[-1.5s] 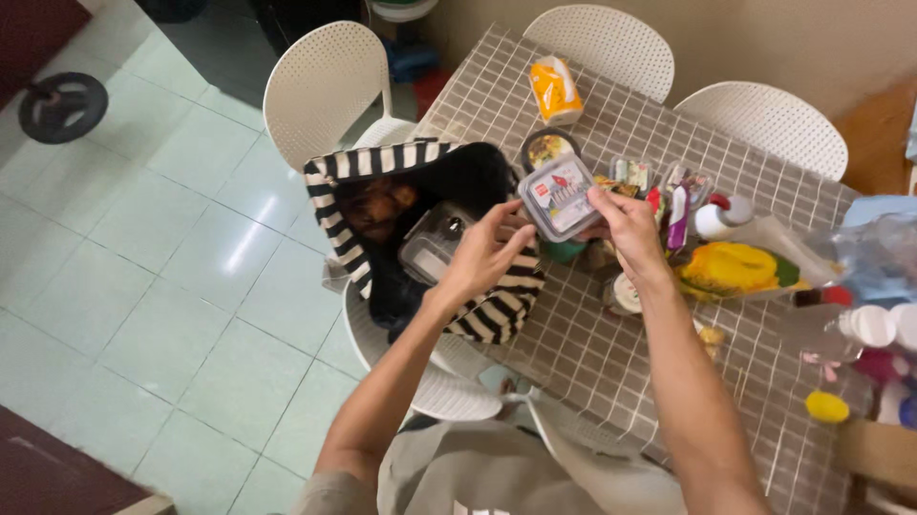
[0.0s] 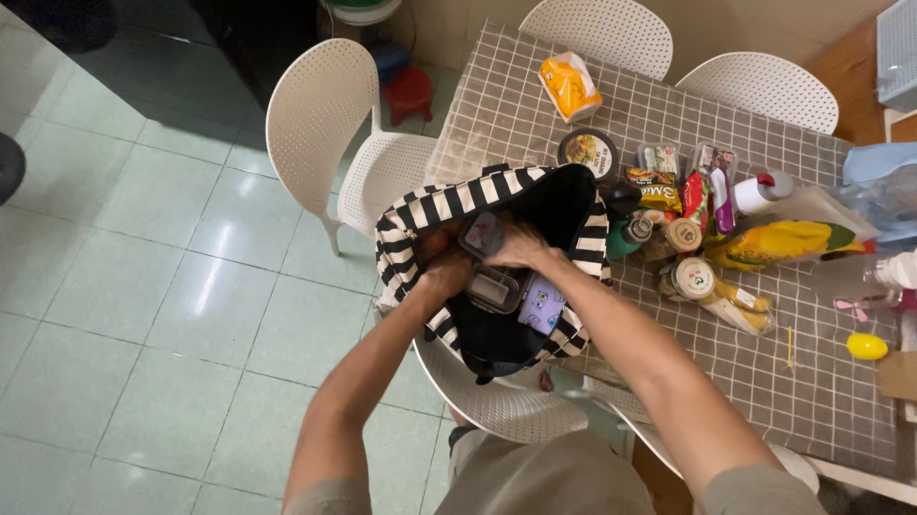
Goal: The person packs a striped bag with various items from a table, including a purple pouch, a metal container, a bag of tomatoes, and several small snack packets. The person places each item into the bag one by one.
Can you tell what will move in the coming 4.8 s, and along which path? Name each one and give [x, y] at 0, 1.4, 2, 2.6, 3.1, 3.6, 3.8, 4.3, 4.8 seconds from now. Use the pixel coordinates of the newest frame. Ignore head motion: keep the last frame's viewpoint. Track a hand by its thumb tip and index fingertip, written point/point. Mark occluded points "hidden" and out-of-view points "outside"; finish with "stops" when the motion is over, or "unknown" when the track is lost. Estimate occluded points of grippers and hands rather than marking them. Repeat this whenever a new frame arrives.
left hand: [478, 257]/[490, 231] [452, 276]/[452, 267] [459, 275]/[453, 261] [458, 265]/[466, 243] [469, 277]/[469, 259] [471, 297]/[460, 290] [471, 286]/[461, 286] [580, 270]/[567, 266] [723, 243]/[708, 236]
right hand: [476, 266]/[494, 212] [467, 259]/[493, 222] [467, 249]/[492, 211] [468, 243]/[503, 183] [467, 255]/[493, 194] [469, 280]/[483, 220] [469, 279]/[482, 210] [588, 263]/[589, 234] [698, 245]/[695, 223]

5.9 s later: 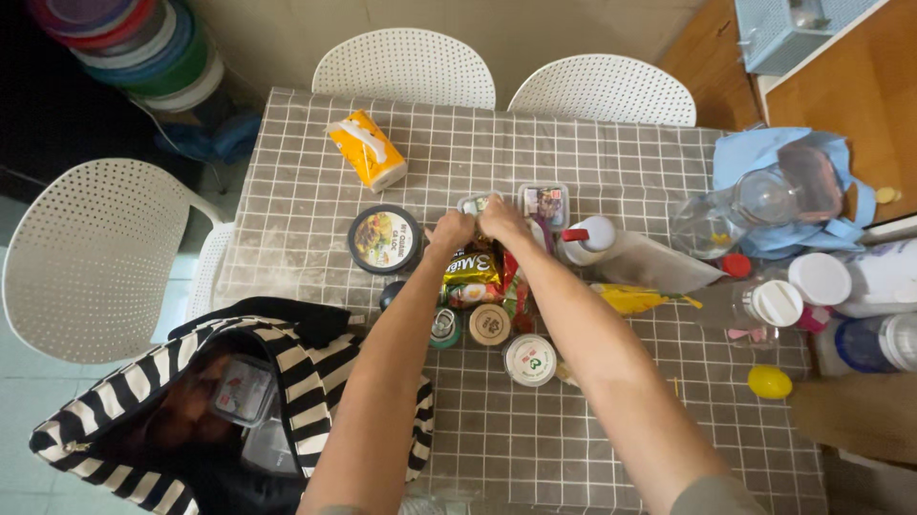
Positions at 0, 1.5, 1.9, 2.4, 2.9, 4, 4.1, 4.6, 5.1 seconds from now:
black and white striped tote bag: [241, 412] [241, 412] [267, 413] [305, 382] [297, 397] [314, 390] [313, 390] [327, 386] [322, 391]
small clear box with green label: [474, 209] [301, 337] [241, 392] [224, 391] [241, 409] hidden hidden hidden hidden
left hand: [477, 210]/[472, 217] [283, 380]/[264, 338] [198, 433]/[197, 401] [212, 446]/[166, 441] [199, 464]/[170, 445] [243, 406]/[228, 378] [235, 388]/[204, 362] [246, 334]/[237, 319] [248, 323]/[227, 308]
right hand: [483, 213]/[489, 199] [328, 331]/[325, 309] [256, 396]/[264, 351] [262, 399]/[235, 371] [272, 406]/[225, 409] [283, 389]/[264, 340] [283, 385]/[273, 345] [283, 366]/[290, 319] [275, 361]/[271, 303]

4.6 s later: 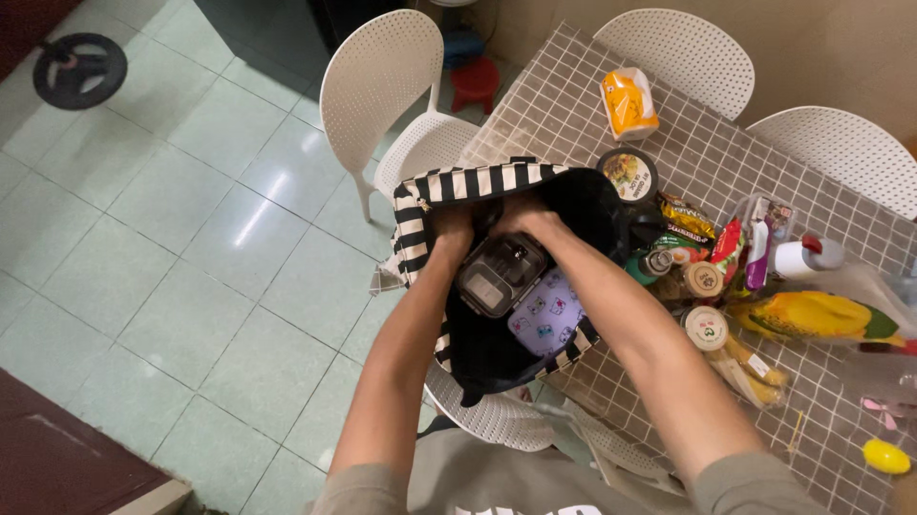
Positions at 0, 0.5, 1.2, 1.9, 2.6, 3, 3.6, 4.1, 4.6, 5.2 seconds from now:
left hand: [468, 202]/[462, 188] [477, 194]/[461, 175] [475, 190]/[465, 173] [480, 187]/[474, 164] [472, 204]/[473, 188] [450, 244]/[459, 206] [538, 242]/[532, 229] [737, 291]/[733, 269] [799, 204]/[782, 203] [759, 206]/[725, 211]
right hand: [490, 239]/[501, 208] [488, 232]/[500, 188] [462, 231]/[470, 211] [439, 287]/[440, 247] [463, 240]/[494, 201] [465, 258]/[501, 201] [525, 262]/[527, 231] [706, 291]/[709, 271] [795, 213]/[794, 200] [763, 209]/[778, 207]

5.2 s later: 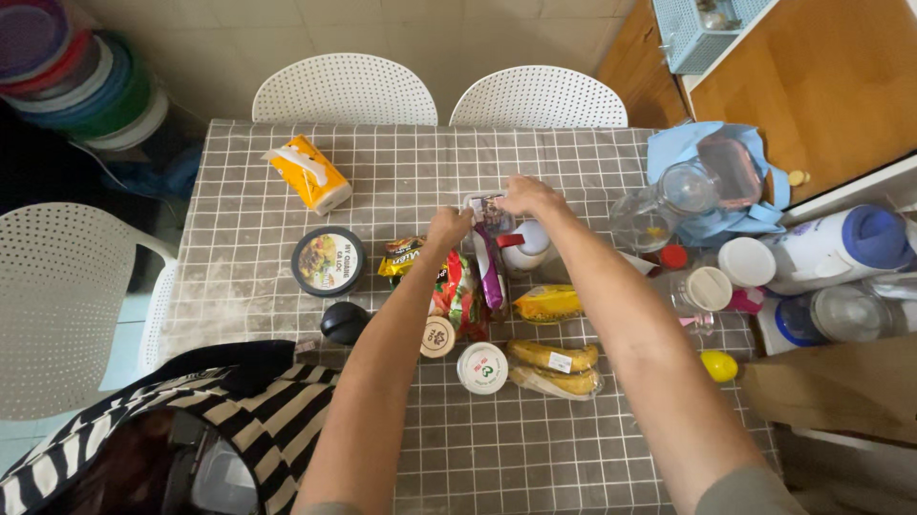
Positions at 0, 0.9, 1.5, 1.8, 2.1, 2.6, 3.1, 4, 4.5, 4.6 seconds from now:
small clear box with purple picture label: [489, 212] [431, 202] [215, 446] [215, 420] [230, 393] [228, 385] [221, 391] [190, 437] stops
left hand: [481, 198]/[465, 214] [424, 215]/[399, 213] [203, 497]/[184, 495] [174, 434]/[169, 419] [210, 403]/[202, 391] [209, 400]/[204, 378] [206, 411]/[187, 367] [289, 419]/[279, 381] [453, 250]/[445, 235] [473, 226]/[462, 219]
right hand: [482, 201]/[500, 187] [436, 193]/[443, 181] [215, 428]/[208, 385] [215, 410]/[233, 397] [240, 389]/[229, 399] [227, 395]/[236, 394] [227, 405]/[244, 362] [313, 392]/[302, 363] [461, 244]/[460, 219] [468, 222]/[469, 203]

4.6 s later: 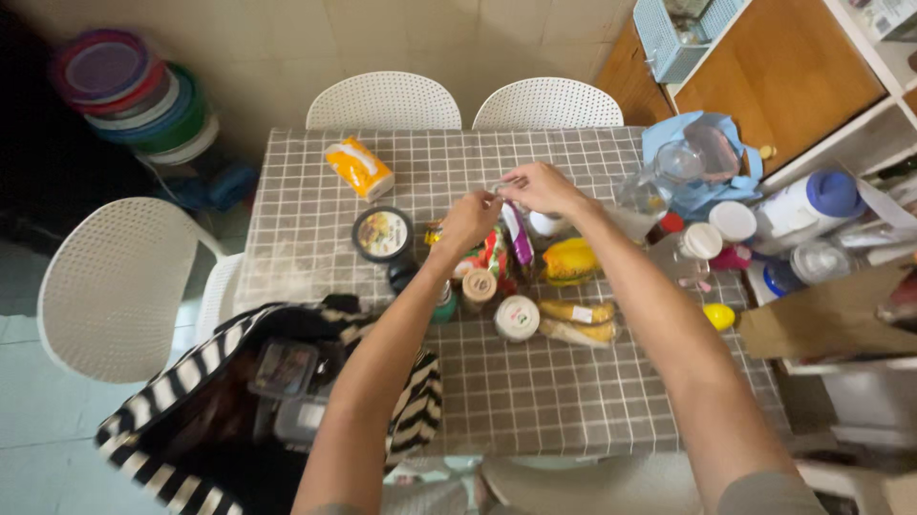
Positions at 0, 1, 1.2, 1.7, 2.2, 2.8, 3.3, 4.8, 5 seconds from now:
small clear box with pink and green label: hidden [511, 201] [510, 201] [475, 130] [438, 248] [388, 345] [293, 396] [267, 393] [272, 389]
left hand: [504, 197]/[493, 196] [501, 193]/[505, 209] [501, 186]/[507, 202] [456, 137]/[435, 126] [419, 255]/[412, 241] [358, 361]/[346, 335] [268, 403]/[255, 378] [299, 392]/[267, 368] [302, 390]/[278, 372]
right hand: [500, 194]/[499, 181] [518, 216]/[509, 220] [507, 211]/[509, 220] [489, 126]/[499, 125] [452, 230]/[450, 236] [420, 324]/[418, 292] [301, 379]/[303, 370] [267, 349]/[283, 347] [281, 346]/[305, 348]

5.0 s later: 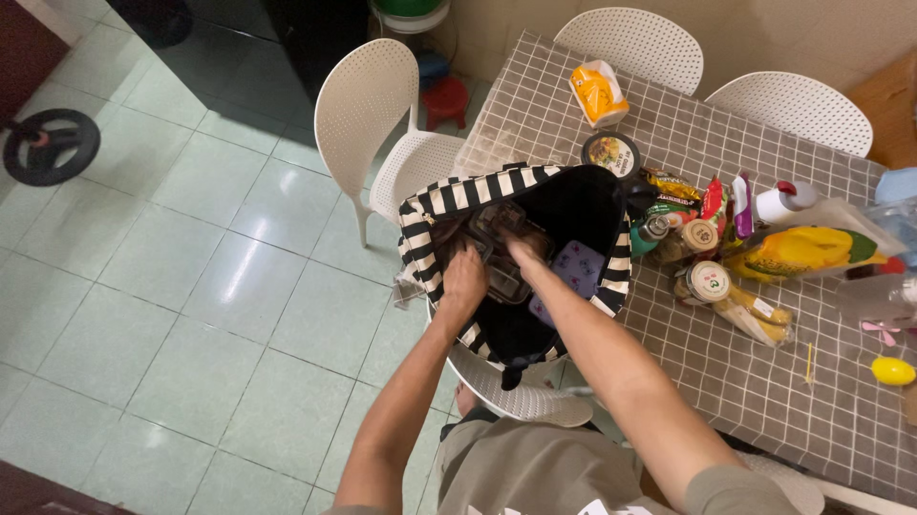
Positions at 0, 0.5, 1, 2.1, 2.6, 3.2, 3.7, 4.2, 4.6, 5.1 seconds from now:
black bottle: [639, 199] [639, 199] [639, 199] [639, 199] [637, 202] [635, 204] [736, 190] [627, 234] [538, 246] [537, 274]
left hand: [485, 263]/[469, 240] [493, 264]/[478, 247] [498, 269]/[484, 246] [662, 310]/[667, 290] [640, 214]/[615, 177] [631, 215]/[618, 174] [700, 234]/[694, 177] [618, 273]/[589, 226] [537, 291]/[508, 243] [484, 282]/[490, 244]
right hand: [491, 218]/[496, 231] [489, 221]/[506, 226] [498, 239]/[513, 227] [666, 280]/[663, 273] [636, 201]/[651, 177] [635, 189]/[640, 176] [781, 168]/[778, 157] [663, 202]/[657, 183] [513, 258]/[547, 221] [524, 258]/[547, 258]

